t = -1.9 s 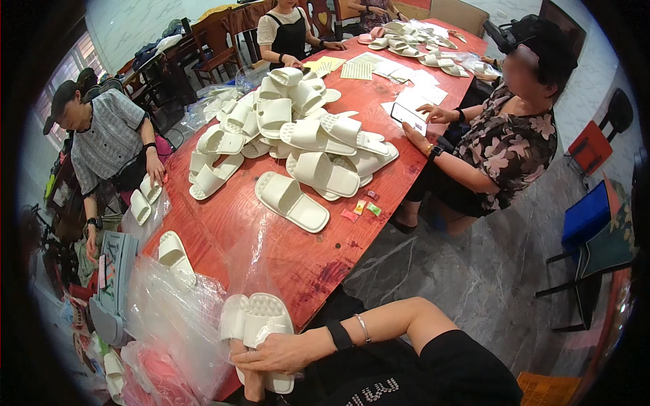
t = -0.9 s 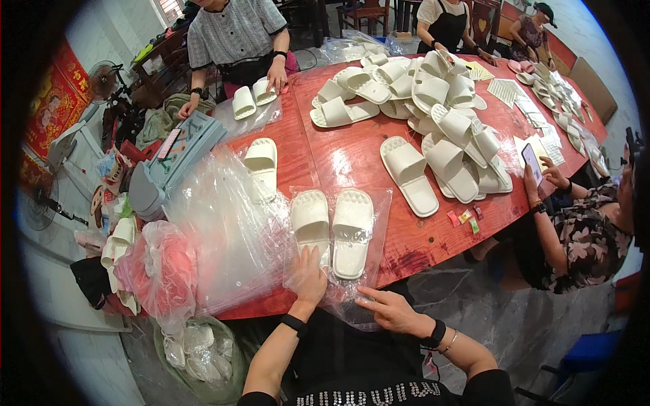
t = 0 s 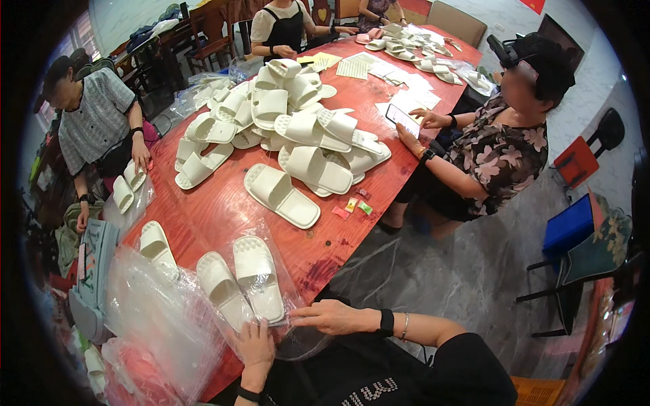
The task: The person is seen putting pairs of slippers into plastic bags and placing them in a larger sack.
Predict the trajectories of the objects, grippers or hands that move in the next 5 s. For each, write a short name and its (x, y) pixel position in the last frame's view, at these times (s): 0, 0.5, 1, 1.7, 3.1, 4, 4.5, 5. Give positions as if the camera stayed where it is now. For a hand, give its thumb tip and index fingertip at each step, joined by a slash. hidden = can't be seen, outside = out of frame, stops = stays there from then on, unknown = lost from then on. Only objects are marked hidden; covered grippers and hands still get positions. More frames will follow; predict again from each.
pair of white slippers: (242, 284) (243, 287) (243, 287) (256, 296) outside outside outside outside
clear plastic bag: (252, 292) (256, 305) (256, 306) (259, 303) outside outside outside outside
left hand: (268, 336)/(261, 321) (265, 377)/(265, 362) (253, 366)/(254, 360) (301, 348)/(287, 326) outside outside outside outside
right hand: (320, 325)/(293, 322) (332, 330)/(308, 326) (330, 318)/(309, 313) (296, 291)/(294, 291) (262, 337)/(260, 336) (258, 342)/(256, 341) (251, 405)/outside outside

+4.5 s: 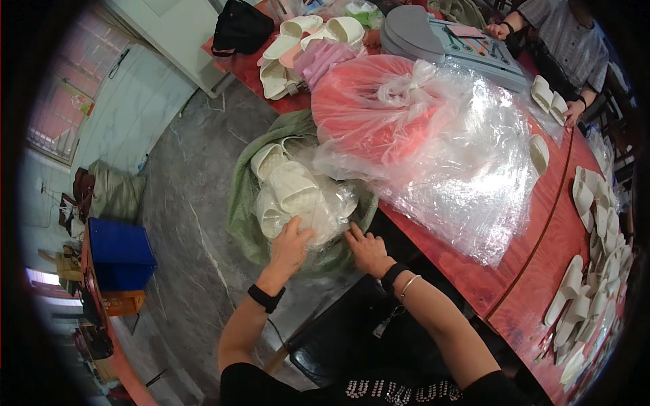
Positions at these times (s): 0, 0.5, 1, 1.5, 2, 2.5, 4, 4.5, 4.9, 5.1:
pair of white slippers: (305, 201) (302, 219) (304, 219) (289, 211) stops
clear plastic bag: (310, 206) (304, 222) (303, 221) (290, 215) stops
green woven sack: (300, 203) (289, 212) (310, 206) (306, 220) stops
clear plastic bag: hidden hidden hidden (465, 177) (474, 172) (502, 207) (517, 251) (509, 254) (496, 262) (497, 230)
white slipper: (591, 331) (591, 331) (591, 331) (591, 331) (591, 331) (591, 331) (591, 331) (582, 335) (601, 311) (590, 297)
white slipper: (592, 305) (592, 305) (592, 305) (592, 305) (592, 305) (592, 305) (592, 305) (592, 305) (591, 292) (561, 278)
left hand: (300, 240)/(311, 233) (339, 255)/(341, 254) (361, 260)/(368, 248) (437, 200)/(448, 190) (443, 139)/(440, 139) (510, 190)/(508, 191) (496, 267)/(498, 266) (480, 270)/(481, 268) (476, 260)/(479, 255) (478, 229)/(479, 226)
right hand: (358, 252)/(349, 233) (356, 296)/(350, 293) (375, 294)/(374, 290) (460, 219)/(472, 194) (493, 245)/(491, 231) (505, 237)/(510, 215) (540, 317)/(551, 306) (582, 327)/(582, 327) (599, 305)/(601, 298) (581, 292)/(582, 282)

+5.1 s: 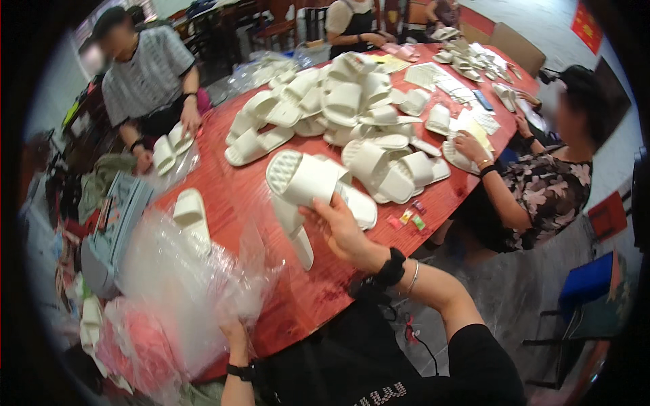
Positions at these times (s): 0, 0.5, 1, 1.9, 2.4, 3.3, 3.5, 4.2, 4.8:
clear plastic bag: (244, 279) (210, 301) (198, 299) (316, 287) (345, 339) (335, 350) (339, 347) (342, 342) (318, 312)
white slipper: (320, 189) (288, 240) (275, 239) (274, 241) (283, 235) (243, 281) (239, 289) (239, 289) (223, 285)
white slipper: (294, 228) (274, 272) (267, 276) (259, 278) (278, 272) (252, 288) (253, 289) (266, 278) (222, 255)
left hand: (233, 306)/(234, 300) (199, 321)/(200, 318) (178, 304)/(179, 299) (287, 284)/(296, 282) (293, 254)/(283, 228) (261, 265)/(259, 246) (284, 299)/(272, 285) (289, 275)/(272, 267) (226, 260)/(234, 256)
right hand: (315, 200)/(310, 190) (284, 254)/(279, 241) (288, 276)/(279, 256) (347, 288)/(327, 278) (354, 339)/(341, 332) (349, 356)/(334, 351) (355, 344)/(340, 339) (366, 335)/(349, 328) (357, 298)/(334, 271)

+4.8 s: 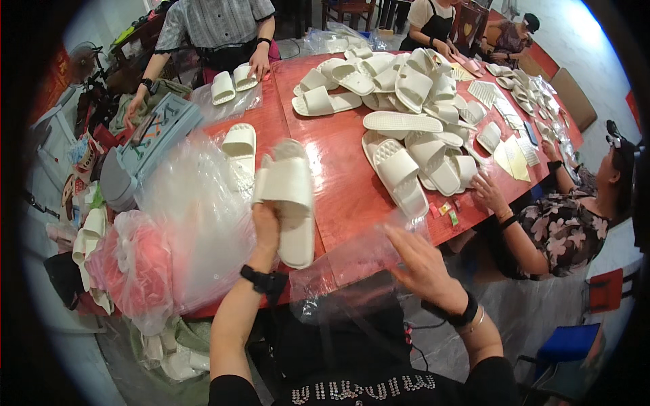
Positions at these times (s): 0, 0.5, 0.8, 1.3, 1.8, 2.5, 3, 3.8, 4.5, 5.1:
clear plastic bag: (350, 269) (298, 257) (276, 256) (307, 233) (303, 256) (315, 238) (319, 244) (319, 230) (325, 226) (330, 249)
white slipper: (292, 203) (154, 285) (235, 301) (285, 291) (328, 236) (331, 216) (333, 222) (336, 224) (345, 226) (351, 250)
white slipper: (264, 193) (264, 247) (297, 249) (278, 254) (289, 229) (291, 223) (294, 223) (296, 226) (305, 220) (303, 237)
left hand: (269, 197)/(278, 196) (253, 251)/(269, 233) (278, 263)/(289, 245) (282, 268)/(293, 258) (310, 241)/(301, 230) (340, 274)/(344, 255) (306, 306)/(310, 273) (275, 264)/(276, 261) (323, 274)/(327, 252) (301, 274)/(309, 262)
right hand: (394, 263)/(387, 228) (323, 220)/(297, 196) (339, 232)/(297, 207) (328, 299)/(293, 283) (324, 345)/(298, 353) (370, 308)/(359, 302) (360, 290)/(335, 286) (337, 249)/(339, 244) (326, 256)/(326, 236) (330, 266)/(316, 249)

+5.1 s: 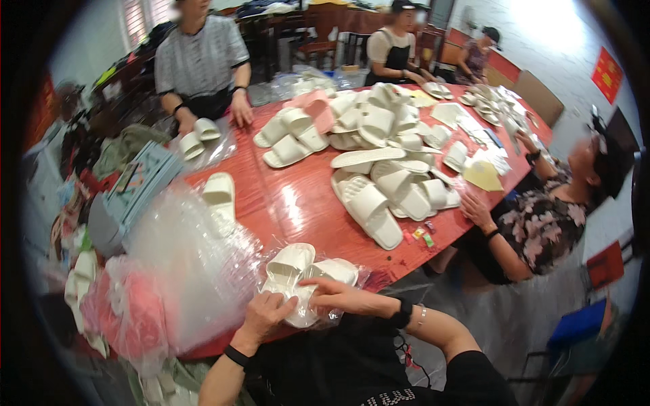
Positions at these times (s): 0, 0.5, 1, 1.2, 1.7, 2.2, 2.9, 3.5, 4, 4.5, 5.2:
green woven sack: (175, 386) (175, 386) (175, 386) (175, 386) outside (153, 402) (182, 394) stops
clear plastic bag: (310, 284) (137, 373) outside (177, 399) (183, 390) (200, 385) (185, 401) stops
white slipper: (330, 284) (136, 375) (181, 401) (180, 391) (189, 374) (205, 366) hidden hidden hidden hidden hidden
white slipper: (284, 276) (146, 389) outside outside (186, 397) (202, 389) hidden hidden hidden hidden hidden
clear plastic bag: hidden hidden hidden hidden hidden hidden (207, 277) (189, 280) (199, 281) (295, 248) (301, 233)
left hand: (288, 310)/(293, 299) (140, 396)/(135, 387) outside outside/(203, 405) (222, 386)/(212, 378) (248, 389)/(244, 380) (184, 306)/(181, 305) (126, 267)/(131, 269) (170, 260)/(173, 256) (239, 254)/(238, 251) (298, 285)/(305, 270)
right hand: (312, 301)/(298, 286) (303, 311)/(295, 305) (258, 367)/(244, 357) (233, 397)/(216, 385) (238, 382)/(210, 373) (247, 377)/(217, 370) (285, 320)/(271, 313) (297, 309)/(286, 302) (264, 301)/(255, 287) (318, 258)/(322, 225) (293, 286)/(287, 274)

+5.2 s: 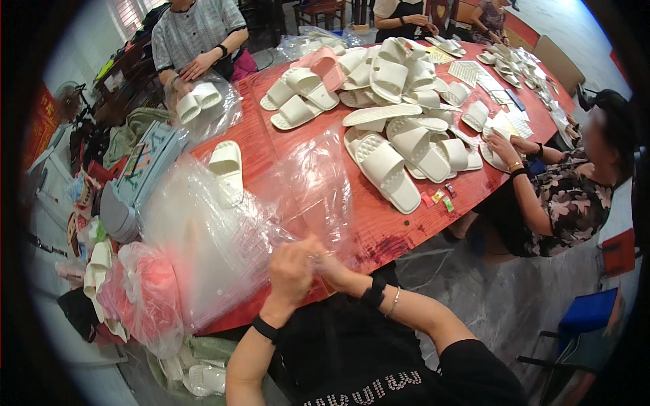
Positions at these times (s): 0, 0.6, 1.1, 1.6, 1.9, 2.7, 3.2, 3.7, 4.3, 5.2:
clear plastic bag: (308, 198) (305, 212) (281, 241) (244, 270) (247, 276) (222, 248) (308, 205) (310, 189) (347, 204) (334, 249)
white slipper: (386, 171) (386, 171) (355, 188) (316, 242) (316, 242) (316, 242) (316, 242) (316, 242) (310, 230) (270, 251)
white slipper: (382, 115) (382, 115) (382, 115) (361, 187) (381, 198) (345, 227) (348, 234) (348, 234) (348, 234) (180, 308)
left hand: (305, 255)/(312, 239) (282, 270)/(293, 256) (241, 272)/(246, 257) (201, 281)/(197, 274) (203, 285)/(198, 279) (173, 271)/(169, 266) (272, 226)/(268, 219) (318, 284)/(326, 277) (330, 227)/(322, 225) (231, 291)/(244, 274)
right hand: (302, 256)/(295, 243) (333, 261)/(321, 254) (349, 192)/(351, 174) (340, 220)/(330, 206) (367, 219)/(359, 194) (355, 224)/(349, 205) (329, 217)/(314, 213) (361, 172)/(347, 153) (346, 180)/(334, 162) (292, 206)/(294, 189)

